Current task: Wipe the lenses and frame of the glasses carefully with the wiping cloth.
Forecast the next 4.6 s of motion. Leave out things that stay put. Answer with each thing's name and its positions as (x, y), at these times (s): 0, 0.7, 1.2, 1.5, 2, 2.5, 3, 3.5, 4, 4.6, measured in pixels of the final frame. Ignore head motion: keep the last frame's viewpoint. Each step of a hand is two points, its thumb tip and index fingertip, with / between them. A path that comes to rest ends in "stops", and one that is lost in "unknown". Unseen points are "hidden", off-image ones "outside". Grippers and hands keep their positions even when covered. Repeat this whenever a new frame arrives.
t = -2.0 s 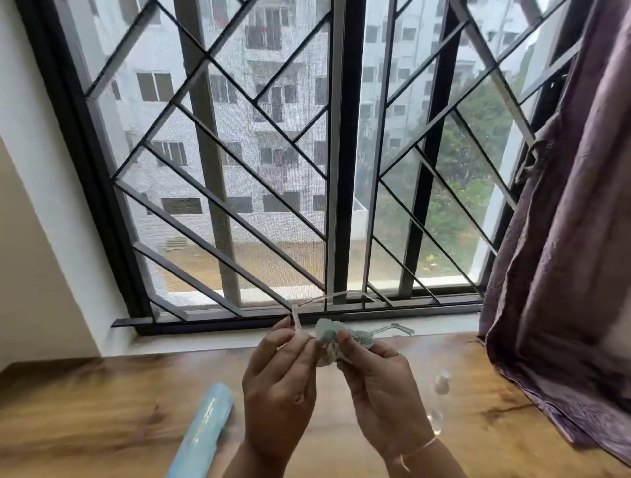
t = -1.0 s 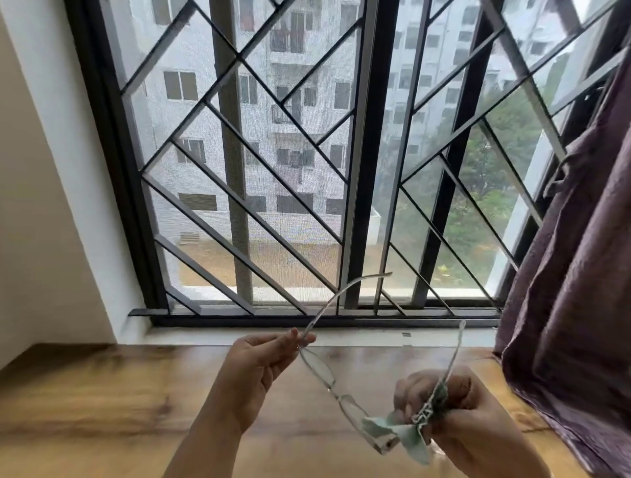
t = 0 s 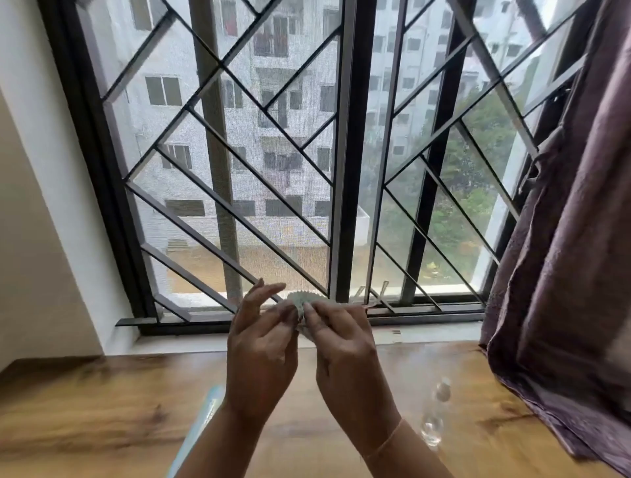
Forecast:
clear-framed glasses: (300, 321) (291, 324) (303, 320) (302, 328) (302, 327) (299, 330) (296, 332) (299, 324) (282, 345) (297, 382)
pale green wiping cloth: (306, 307) (397, 292) (310, 314) (335, 329) (351, 333) (326, 331) (359, 329) (309, 333) (413, 338) (435, 462)
left hand: (292, 305)/(295, 316) (261, 311)/(269, 307) (294, 308)/(298, 311) (282, 311)/(288, 310) (275, 312)/(284, 310) (278, 314)/(283, 313) (274, 316)/(279, 316) (287, 315)/(290, 314) (259, 327)/(270, 318) (257, 362)/(250, 364)
right hand: (319, 319)/(308, 299) (411, 291)/(405, 275) (322, 315)/(313, 309) (344, 322)/(339, 317) (356, 328)/(351, 315) (341, 326)/(335, 313) (372, 323)/(367, 311) (323, 325)/(317, 313) (415, 337)/(416, 323) outside

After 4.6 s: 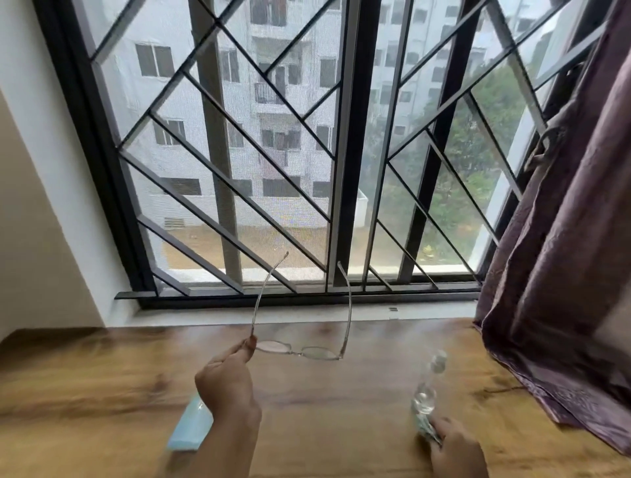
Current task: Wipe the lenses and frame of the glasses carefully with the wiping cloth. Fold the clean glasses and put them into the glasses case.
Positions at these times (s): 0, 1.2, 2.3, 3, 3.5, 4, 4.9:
clear-framed glasses: (297, 352) (322, 383) (338, 333) (325, 304) (326, 303) (326, 306) (322, 308)
pale green wiping cloth: (427, 428) hidden (415, 440) stops
left hand: (257, 333)/(250, 335) (305, 353)/(323, 346) (298, 324)/(309, 309) (281, 297)/(279, 279) (280, 297)/(277, 277) (275, 300)/(279, 282) (270, 299)/(277, 290)
right hand: (423, 474)/(419, 442) (321, 334)/(312, 317) (373, 313)/(374, 306) (376, 309)/(375, 296) (373, 292)/(368, 283) (367, 298)/(357, 292) (367, 300)/(360, 295)

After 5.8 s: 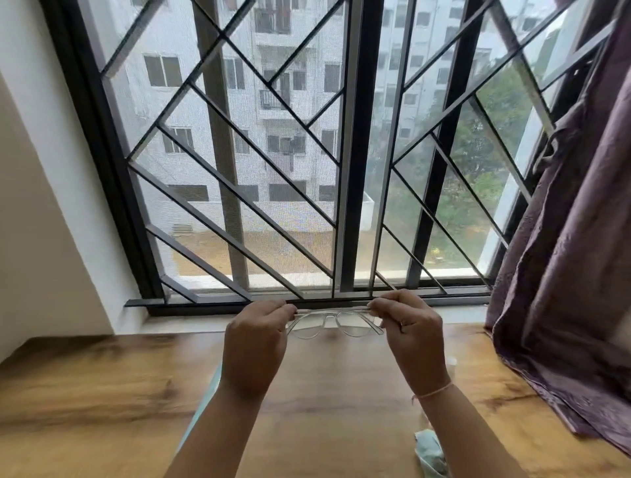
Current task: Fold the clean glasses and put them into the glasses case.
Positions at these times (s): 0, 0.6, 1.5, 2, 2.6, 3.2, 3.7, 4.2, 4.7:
clear-framed glasses: (331, 319) (339, 325) (313, 311) (319, 314) (326, 329) (321, 382) (320, 396) (320, 401) (320, 402)
left hand: (281, 317)/(294, 313) (330, 320)/(329, 313) (311, 313)/(311, 305) (321, 318)/(318, 305) (278, 362)/(286, 323) (282, 404)/(285, 378) (267, 427)/(282, 385) (275, 421)/(282, 385) (275, 417)/(280, 385)
right hand: (380, 306)/(370, 303) (382, 316)/(371, 311) (359, 327)/(356, 309) (366, 319)/(363, 306) (366, 336)/(364, 322) (357, 386)/(352, 372) (356, 398)/(350, 385) (355, 399)/(348, 387) (359, 403)/(349, 387)

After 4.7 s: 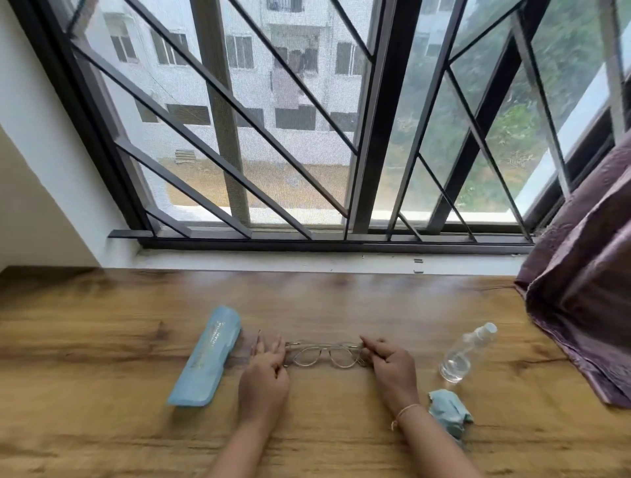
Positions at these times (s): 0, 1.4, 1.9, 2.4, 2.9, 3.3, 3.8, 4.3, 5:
light blue glasses case: (205, 357) (268, 307) (317, 310) stops
left hand: (276, 366)/(283, 333) (255, 344)/(218, 309) (282, 340)/(286, 301) (281, 325)/(260, 291) (290, 322)/(266, 284) (289, 320)/(271, 281) stops
right hand: (368, 355)/(358, 338) (309, 291)/(301, 293) (357, 306)/(343, 303) (354, 316)/(356, 291) (358, 310)/(348, 292) (346, 283)/(340, 286) (347, 283)/(344, 268) (370, 346)/(359, 336) (370, 352)/(353, 339)

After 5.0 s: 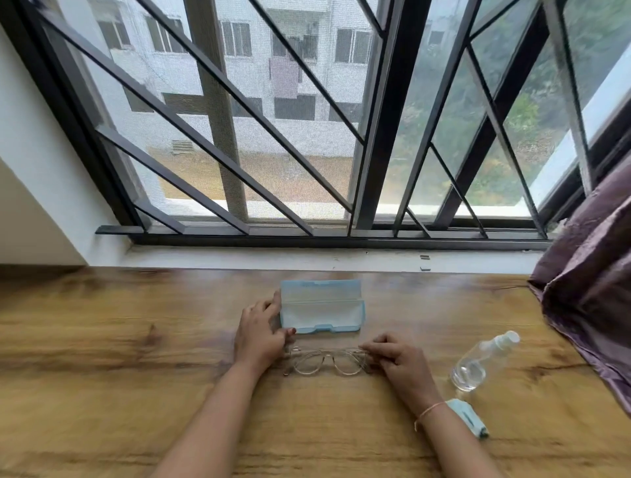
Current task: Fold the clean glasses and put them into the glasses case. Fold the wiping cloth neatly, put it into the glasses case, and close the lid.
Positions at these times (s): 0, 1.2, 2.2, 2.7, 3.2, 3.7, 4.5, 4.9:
clear-framed glasses: (328, 360) (321, 311) hidden hidden hidden hidden hidden hidden
pale green wiping cloth: (467, 418) (467, 418) (467, 418) (450, 414) (379, 392) (373, 390) (356, 417) (355, 388)
left hand: (290, 321)/(275, 283) (290, 322)/(276, 284) (289, 325)/(268, 289) (274, 355)/(261, 334) (369, 368)/(374, 363) (344, 365)/(351, 366) (344, 333)/(351, 348) (320, 340)/(330, 347)
right hand: (377, 358)/(359, 345) (364, 306)/(357, 301) (395, 377)/(395, 354) (445, 450)/(435, 437) (375, 369)/(366, 360) (394, 358)/(389, 360) (362, 400)/(371, 395) (403, 364)/(391, 370)

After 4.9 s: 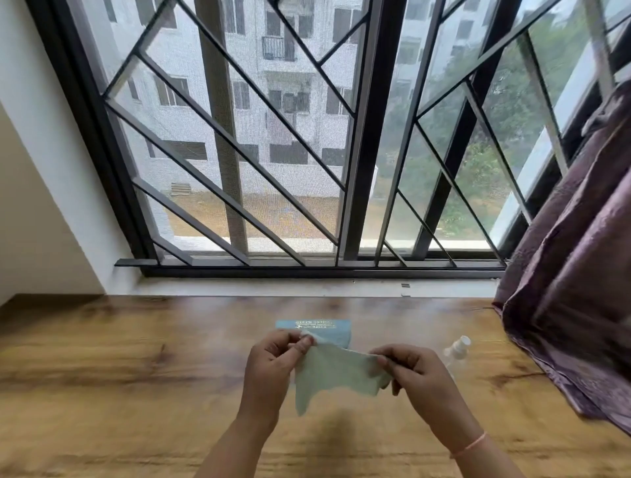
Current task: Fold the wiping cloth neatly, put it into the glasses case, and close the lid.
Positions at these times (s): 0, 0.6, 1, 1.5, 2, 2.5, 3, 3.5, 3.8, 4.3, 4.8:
pale green wiping cloth: (335, 372) (321, 419) (309, 399) (303, 407) (307, 406) (323, 352) (320, 418) (320, 423) (322, 419) stops
left hand: (310, 341)/(318, 345) (328, 380)/(329, 388) (321, 354)/(326, 359) (337, 359)/(337, 357) (316, 346)/(310, 346) (287, 331)/(290, 325) (289, 445)/(283, 430) (285, 421)/(283, 426) (287, 403)/(284, 407) (275, 404)/(278, 394) (290, 405)/(289, 402)
right hand: (376, 361)/(365, 362) (316, 404)/(322, 379) (329, 426)/(331, 416) (319, 414)/(314, 373) (347, 432)/(347, 420) (374, 343)/(359, 334) (370, 435)/(360, 425) (363, 420)/(345, 412) (357, 405)/(347, 399) (363, 403)/(352, 392) (348, 420)/(346, 412)

